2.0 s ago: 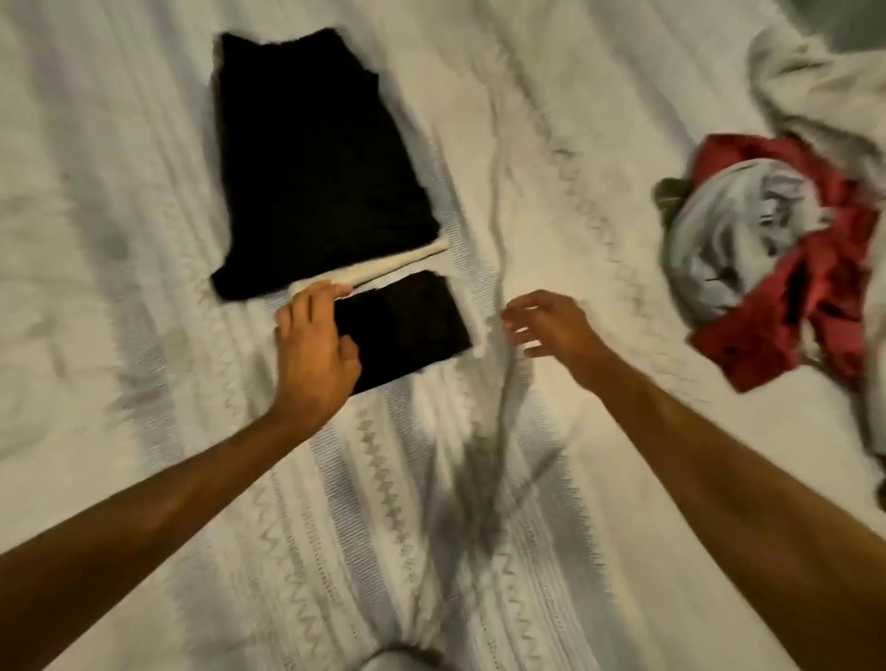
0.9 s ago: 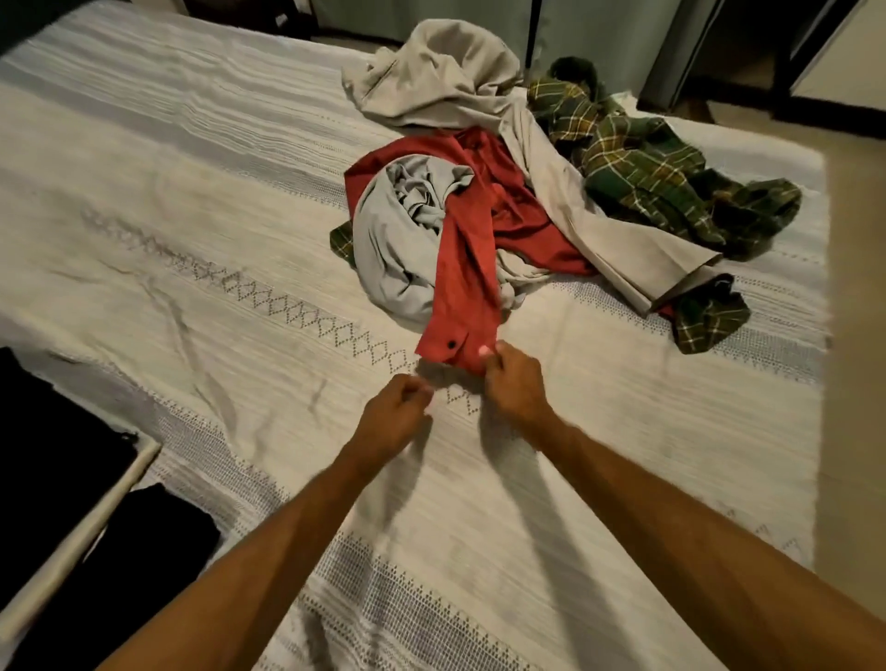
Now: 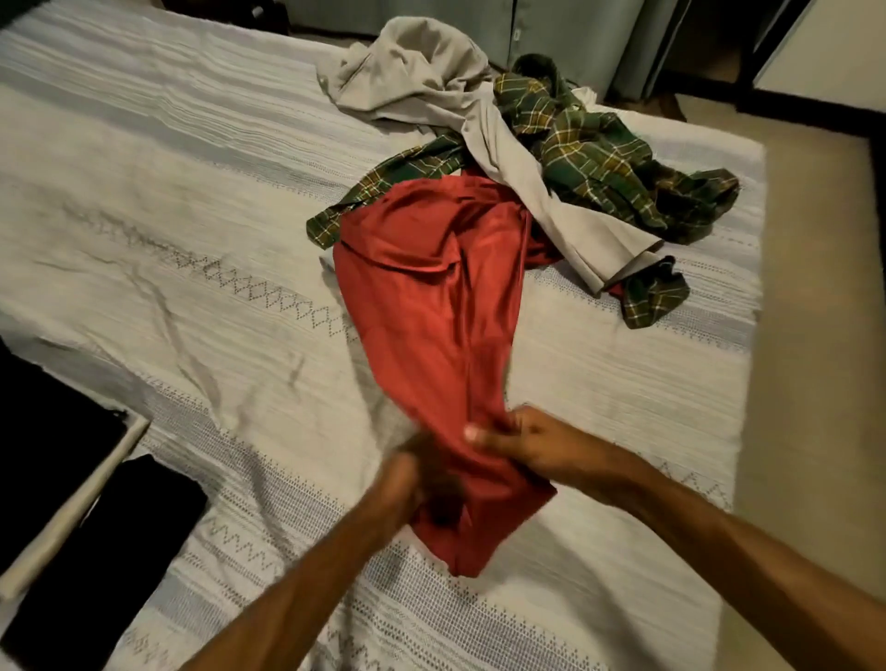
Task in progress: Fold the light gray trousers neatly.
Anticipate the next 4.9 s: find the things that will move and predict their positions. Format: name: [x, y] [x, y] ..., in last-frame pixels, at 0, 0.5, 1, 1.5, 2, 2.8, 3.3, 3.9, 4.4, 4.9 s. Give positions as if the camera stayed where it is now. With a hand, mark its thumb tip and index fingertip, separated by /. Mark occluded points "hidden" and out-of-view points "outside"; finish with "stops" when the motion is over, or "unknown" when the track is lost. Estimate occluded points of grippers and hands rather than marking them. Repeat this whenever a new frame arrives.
red shirt: [440, 332] [539, 430] [679, 530] hidden hidden [768, 320] [609, 295] [573, 319] [539, 313] [572, 294]
light gray trousers: [482, 127] [482, 127] [482, 127] [482, 127] [482, 127] [482, 127] [482, 127] [482, 127] [482, 145] [493, 71]
pale blue-gray garment: [363, 229] [363, 229] [363, 229] hidden hidden [416, 305] [434, 339] [373, 295] [399, 314] [399, 314]
left hand: [456, 449]/[469, 447] [552, 438]/[553, 420] [725, 371]/[693, 402] unknown
right hand: [464, 432]/[465, 459] [594, 561]/[589, 470] [823, 434]/[780, 416] unknown

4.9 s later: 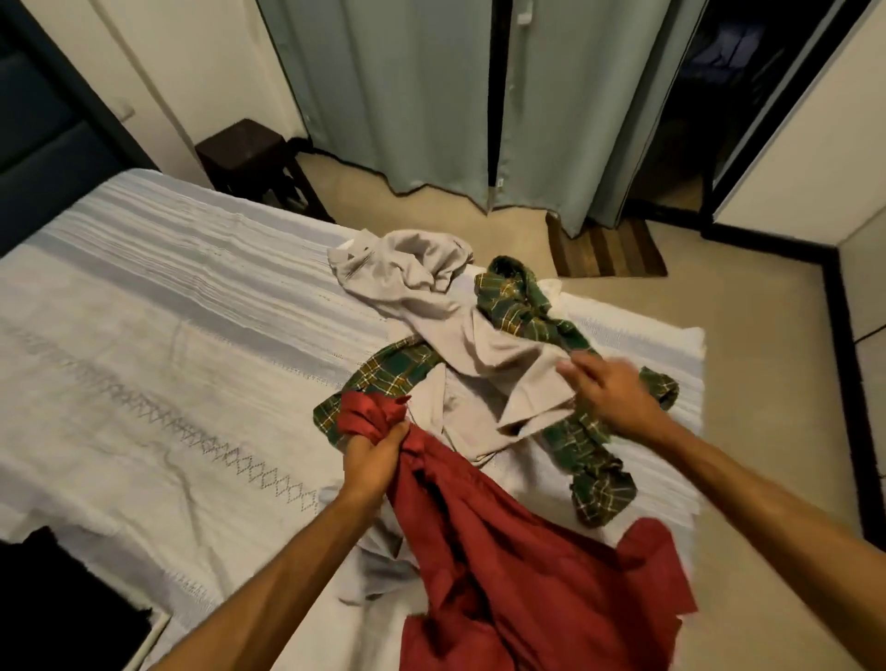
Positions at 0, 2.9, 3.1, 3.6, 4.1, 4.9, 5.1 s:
red shirt: [519, 567] [560, 583] stops
light gray trousers: [464, 339] outside hidden hidden hidden hidden hidden

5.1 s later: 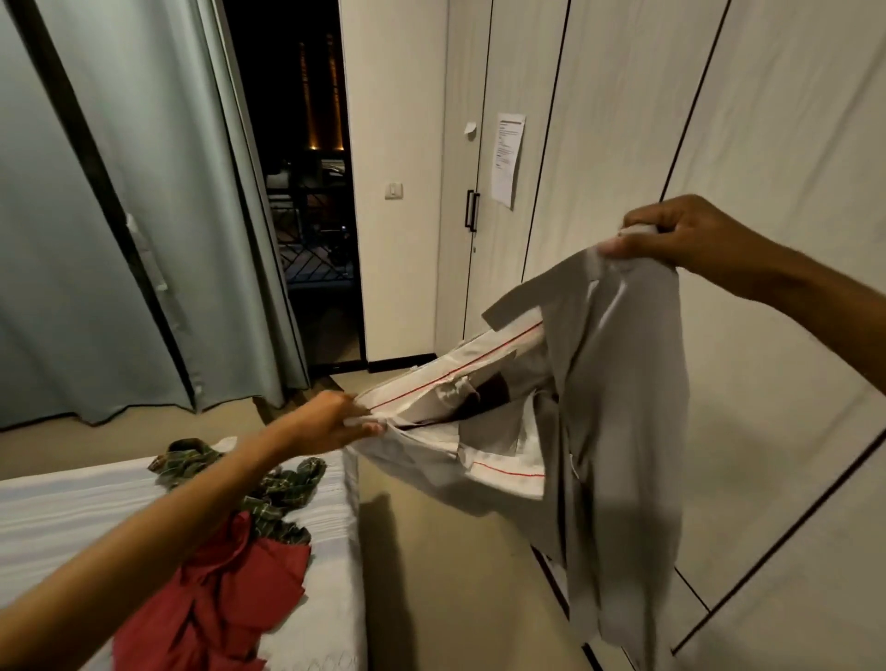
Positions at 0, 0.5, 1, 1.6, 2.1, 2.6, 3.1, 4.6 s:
light gray trousers: [581, 415] [548, 459] [471, 436] [463, 437] [427, 426] [387, 422] [368, 428] [414, 420]
left hand: [382, 434]/[372, 431] [370, 432]/[409, 433] [366, 360]/[368, 359] [385, 337]/[390, 321] [364, 319]/[382, 302] [332, 298]/[342, 282] [289, 305]/[308, 283] [333, 356]/[313, 358]
right hand: [606, 246]/[624, 266] [628, 328]/[645, 327] [640, 407]/[629, 399] [621, 450]/[627, 436] [575, 413]/[582, 422] [503, 448]/[507, 468] [486, 433]/[498, 429] [491, 362]/[506, 357]

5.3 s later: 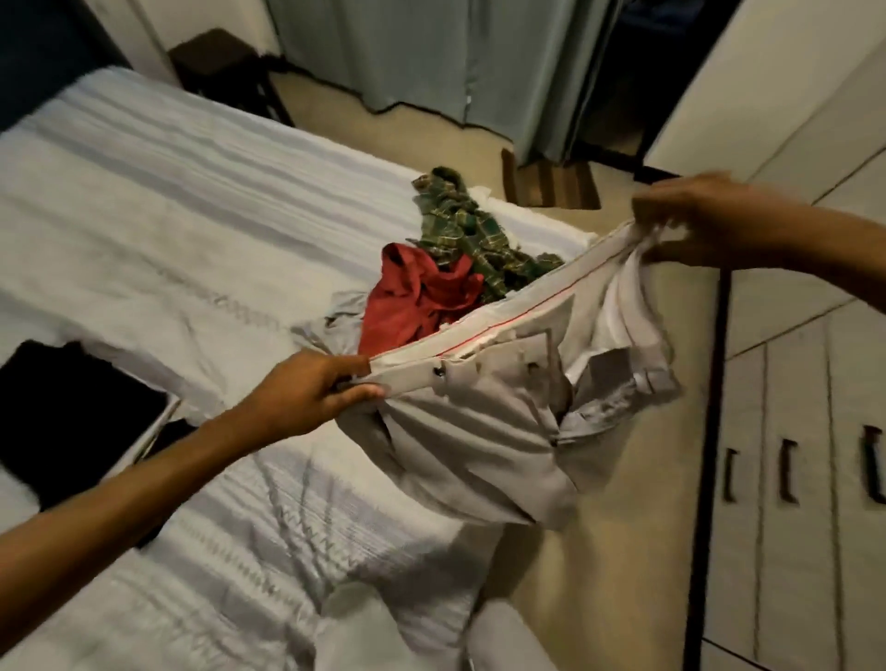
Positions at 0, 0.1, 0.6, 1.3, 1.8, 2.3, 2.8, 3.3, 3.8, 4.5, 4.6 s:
light gray trousers: [512, 415] [465, 401] [422, 435] [434, 420] [430, 418] [428, 414] [431, 420] [430, 415] [428, 423] [418, 434] [418, 434]
left hand: [384, 388]/[370, 388] [336, 391]/[327, 399] [379, 439]/[379, 434] [415, 431]/[416, 428] [414, 422]/[412, 426] [403, 414]/[401, 417] [417, 437]/[420, 428] [408, 438]/[411, 435] [409, 425]/[404, 429] [331, 430]/[324, 431] [330, 442]/[319, 443]
right hand: [647, 268]/[641, 244] [528, 267]/[525, 248] [447, 430]/[452, 428] [419, 438]/[427, 433] [431, 443]/[427, 437] [425, 438]/[429, 436] [431, 449]/[432, 440] [398, 417]/[398, 406] [443, 451]/[438, 445] [405, 361]/[403, 344] [406, 357]/[389, 332]

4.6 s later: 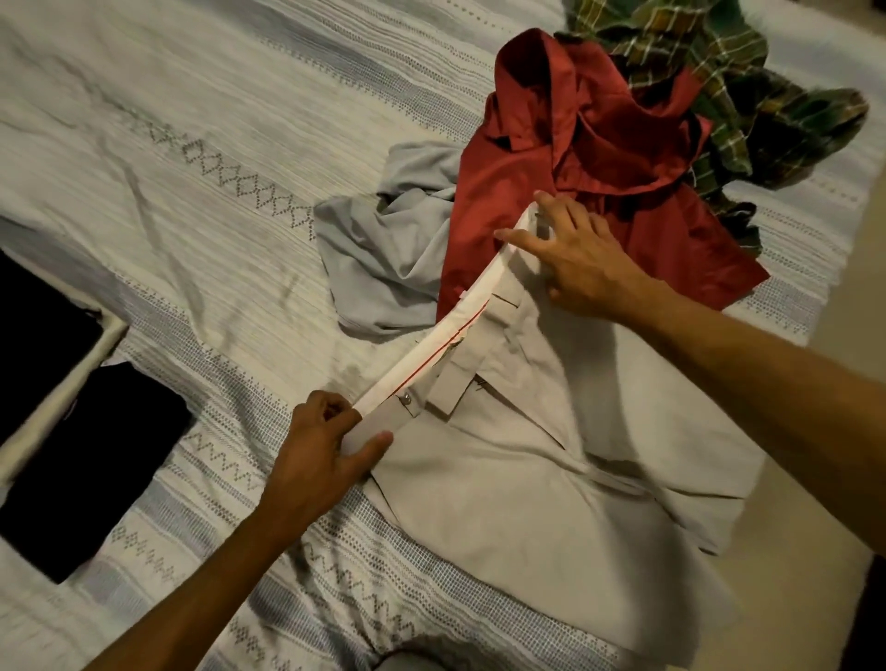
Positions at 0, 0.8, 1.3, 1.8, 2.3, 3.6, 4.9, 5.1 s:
right hand: [538, 284]/[509, 230] outside/[849, 157] unknown

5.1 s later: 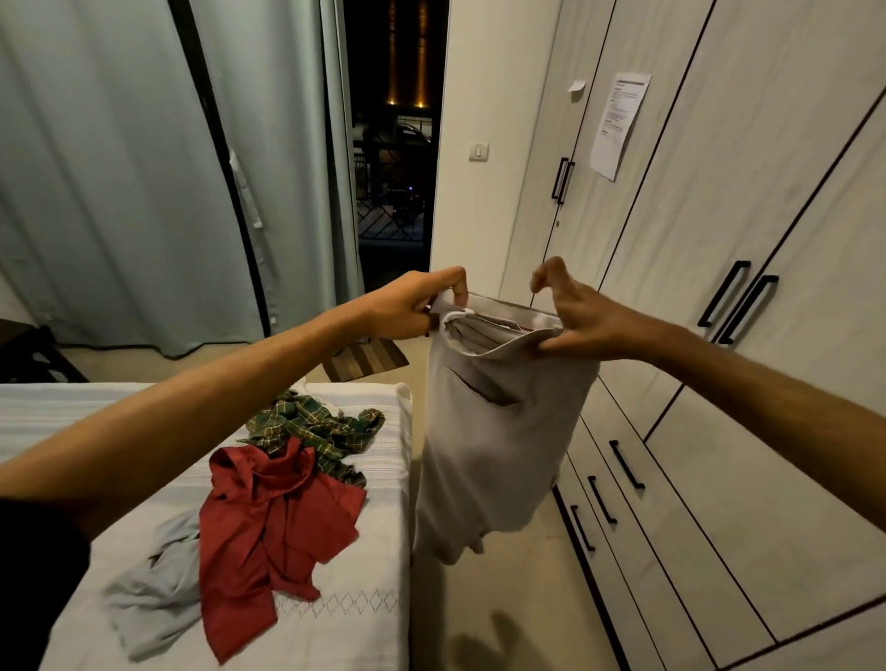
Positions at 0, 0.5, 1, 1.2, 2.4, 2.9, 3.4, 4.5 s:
light gray trousers: [496, 422] [494, 407] [520, 418] [533, 404] [393, 460] outside outside outside
left hand: [440, 319]/[459, 303] [448, 354]/[436, 372] [443, 507]/[477, 526] [431, 477]/[481, 492] [353, 515]/[375, 520] outside outside outside
right hand: [528, 348]/[529, 294] [514, 289]/[538, 303] [536, 287]/[555, 295] [545, 271]/[562, 288] [410, 329]/[413, 319] [23, 253]/[58, 245] outside [387, 659]/outside

